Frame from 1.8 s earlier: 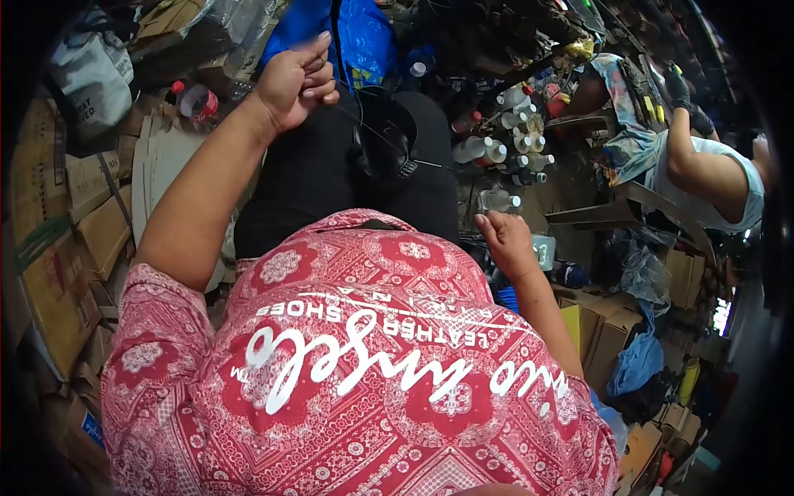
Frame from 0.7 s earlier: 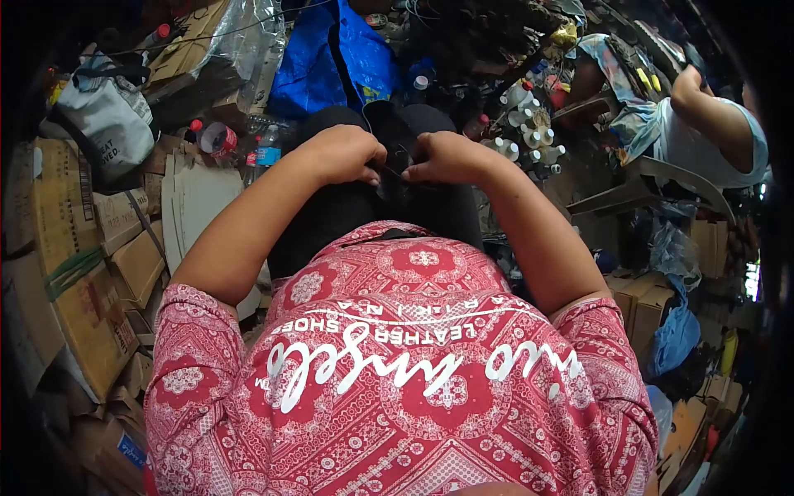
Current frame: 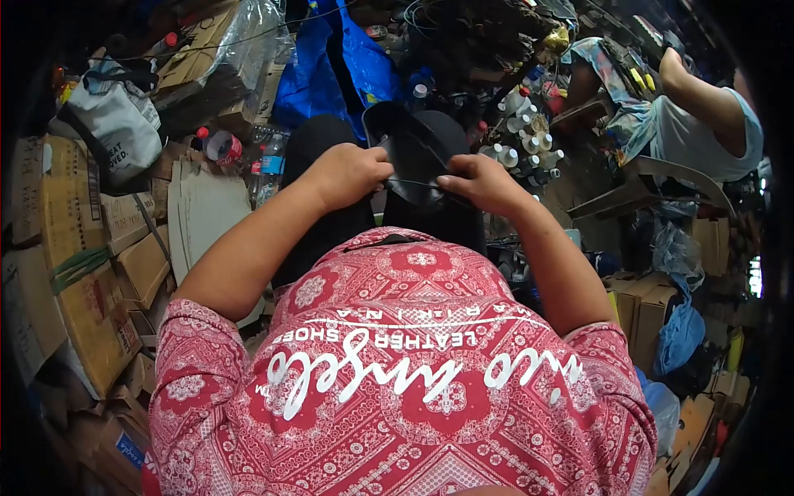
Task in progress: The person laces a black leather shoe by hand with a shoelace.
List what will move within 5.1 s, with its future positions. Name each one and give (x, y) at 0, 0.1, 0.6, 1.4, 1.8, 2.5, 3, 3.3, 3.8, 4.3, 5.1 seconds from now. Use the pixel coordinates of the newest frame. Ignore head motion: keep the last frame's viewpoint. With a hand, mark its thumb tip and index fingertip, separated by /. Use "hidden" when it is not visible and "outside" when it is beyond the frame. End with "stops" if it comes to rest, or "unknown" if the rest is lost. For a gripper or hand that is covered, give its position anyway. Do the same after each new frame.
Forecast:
black leather shoe: (408, 154) (411, 154) (402, 155) (403, 155) (406, 153) (411, 172) (411, 177) (410, 177) (407, 176) stops
thin black lace: (419, 184) (425, 185) (378, 177) (411, 186) (429, 180) (432, 189) stops
left hand: (376, 187)/(379, 177) (381, 184)/(381, 178) (349, 157)/(355, 152) (370, 182)/(372, 175) (414, 170)/(420, 160) (426, 178)/(431, 173) (420, 178)/(428, 175) stops
right hand: (435, 185)/(445, 181) (442, 186)/(451, 185) (428, 181)/(442, 175) (432, 183)/(446, 180) (435, 194)/(450, 195) (467, 196)/(472, 200) (459, 201)/(457, 194) (457, 208)/(454, 200) (455, 207)/(447, 190) (446, 202)/(439, 189) (444, 201)/(437, 188)

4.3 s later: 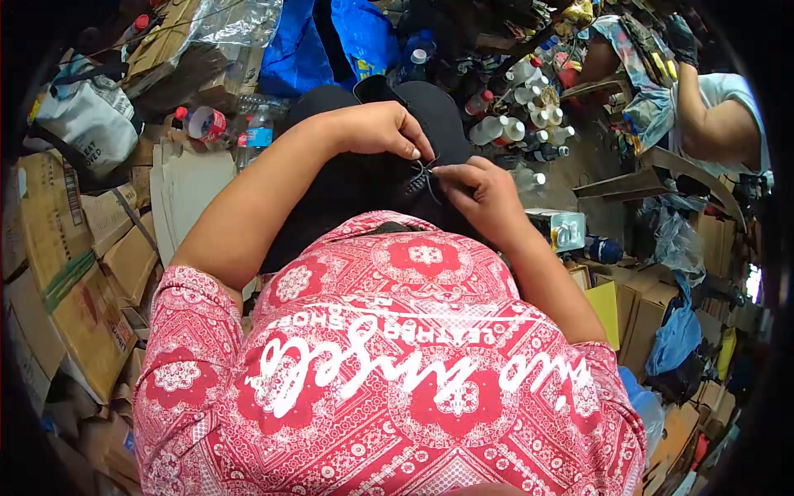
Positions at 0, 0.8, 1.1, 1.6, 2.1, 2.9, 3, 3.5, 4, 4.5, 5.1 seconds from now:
left hand: (415, 159)/(426, 158) (416, 161)/(427, 158) (420, 161)/(428, 157) (408, 173)/(426, 171) (411, 160)/(429, 156) (420, 161)/(430, 155) (418, 162)/(430, 155) (418, 165)/(428, 157) (417, 162)/(425, 153) (413, 159)/(423, 142) (379, 143)/(390, 127)
right hand: (448, 189)/(441, 174) (446, 187)/(439, 172) (454, 185)/(441, 171) (443, 206)/(435, 189) (448, 187)/(441, 175) (449, 185)/(440, 171) (448, 188)/(440, 174) (441, 189)/(439, 182) (450, 185)/(439, 173) (447, 179)/(439, 171) (439, 150)/(437, 140)

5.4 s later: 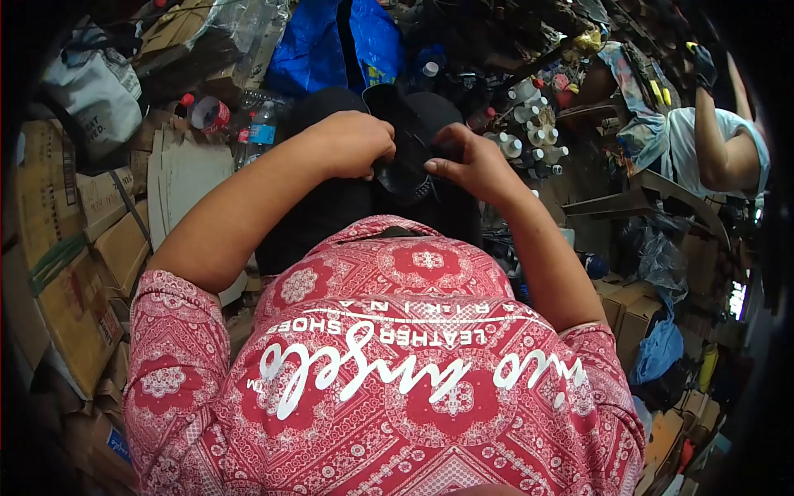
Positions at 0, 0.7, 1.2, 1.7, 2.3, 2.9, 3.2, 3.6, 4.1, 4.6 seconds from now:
black leather shoe: (402, 149) (414, 144) (430, 124) (417, 136) (413, 137) (412, 136) (413, 136) (412, 138) (413, 157) (412, 130)
thin black lace: (422, 167) (414, 171) (440, 157) (381, 155) (402, 142) (430, 156) (433, 163) stops
left hand: (364, 175)/(382, 161) (381, 173)/(381, 162) (393, 159)/(395, 161) (262, 71)/(285, 56) (298, 105)/(326, 90) (388, 152)/(399, 146) (398, 153)/(413, 149) (398, 158)/(411, 156) (412, 154)/(420, 153) (410, 165)/(414, 154)
right hand: (430, 165)/(439, 143) (427, 194)/(439, 180) (457, 156)/(467, 160) (439, 156)/(453, 159) (459, 174)/(454, 165) (465, 184)/(447, 167) (469, 176)/(445, 162) (469, 180)/(443, 165) (456, 172)/(439, 161) (446, 175)/(439, 160)

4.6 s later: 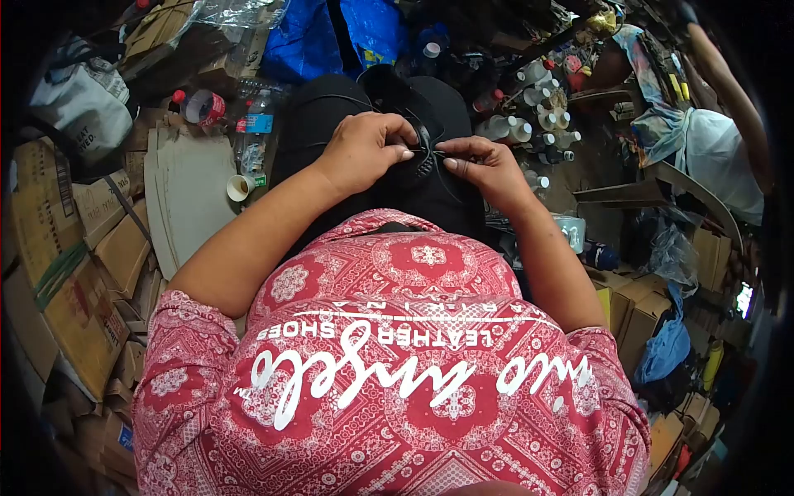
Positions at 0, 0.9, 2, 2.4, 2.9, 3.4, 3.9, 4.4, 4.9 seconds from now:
black leather shoe: (407, 117) (419, 134) (403, 129) (403, 129) (403, 129) (409, 146) (404, 148) stops
thin black lace: (429, 153) (443, 163) (403, 150) (428, 167) (418, 151) (440, 149) (433, 155) (430, 161) (428, 160)
left hand: (405, 155)/(410, 143) (408, 156)/(412, 151) (285, 136)/(289, 133) (351, 90)/(358, 132) (176, 133)/(168, 128) (430, 151)/(428, 137) (428, 155)/(425, 146) (419, 157)/(426, 153) (418, 154)/(433, 143)
right hand: (446, 165)/(438, 149) (476, 186)/(480, 181) (522, 185)/(520, 182) (549, 128)/(528, 150) (576, 221)/(576, 216) (464, 155)/(460, 145) (447, 169)/(442, 157) (455, 177)/(443, 164) (449, 168)/(439, 160)

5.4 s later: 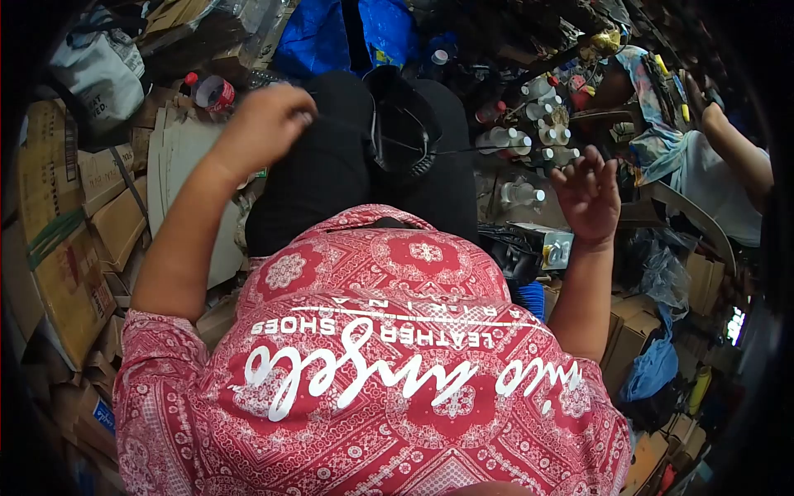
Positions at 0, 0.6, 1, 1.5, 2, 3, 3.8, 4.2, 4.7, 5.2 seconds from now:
black leather shoe: (401, 124) (401, 124) (401, 124) (401, 124) (410, 144) (404, 140) stops
left hand: (306, 119)/(313, 106) (336, 32)/(322, 65) (338, 50)/(336, 70) (283, 75)/(290, 48) (434, 142)/(427, 126) (426, 138)/(428, 132) (415, 146)/(432, 138) stops
right hand: (600, 163)/(583, 154) (503, 223)/(517, 235) (503, 226)/(515, 235) (519, 157)/(512, 148) (450, 173)/(456, 174) (464, 170)/(451, 155) (453, 161)/(440, 151) (458, 160)/(441, 151) (461, 155)/(447, 147) (442, 159)/(436, 149)

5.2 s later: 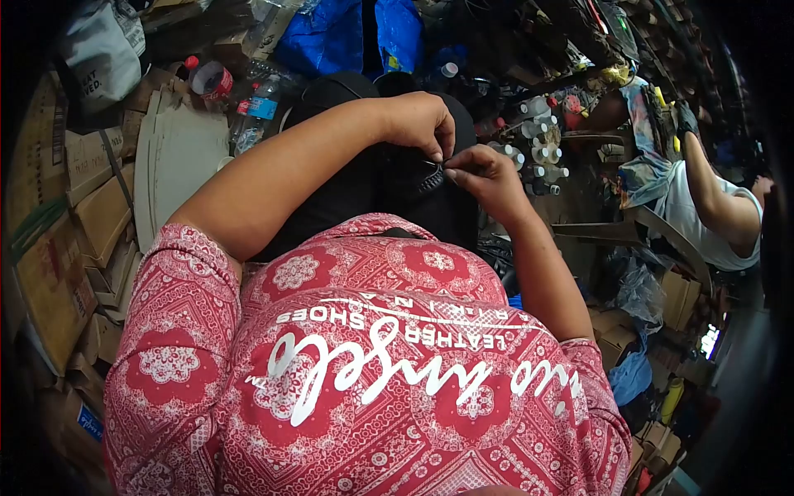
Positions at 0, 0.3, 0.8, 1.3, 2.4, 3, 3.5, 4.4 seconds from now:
black leather shoe: (414, 154) (416, 147) (419, 141) (418, 141) (423, 137) (420, 159) (423, 130) (426, 134)
left hand: (433, 164)/(445, 156) (389, 117)/(422, 115) (392, 163)/(403, 157) (339, 129)/(353, 124) (410, 163)/(422, 163) (426, 158)/(435, 160) (420, 167)/(425, 156) (426, 165)/(430, 162)
right hand: (452, 177)/(447, 167) (461, 183)/(454, 170) (464, 198)/(453, 176) (468, 198)/(453, 180) (473, 180)/(454, 171) (464, 179)/(447, 166) (455, 182)/(446, 165) (488, 190)/(488, 188)

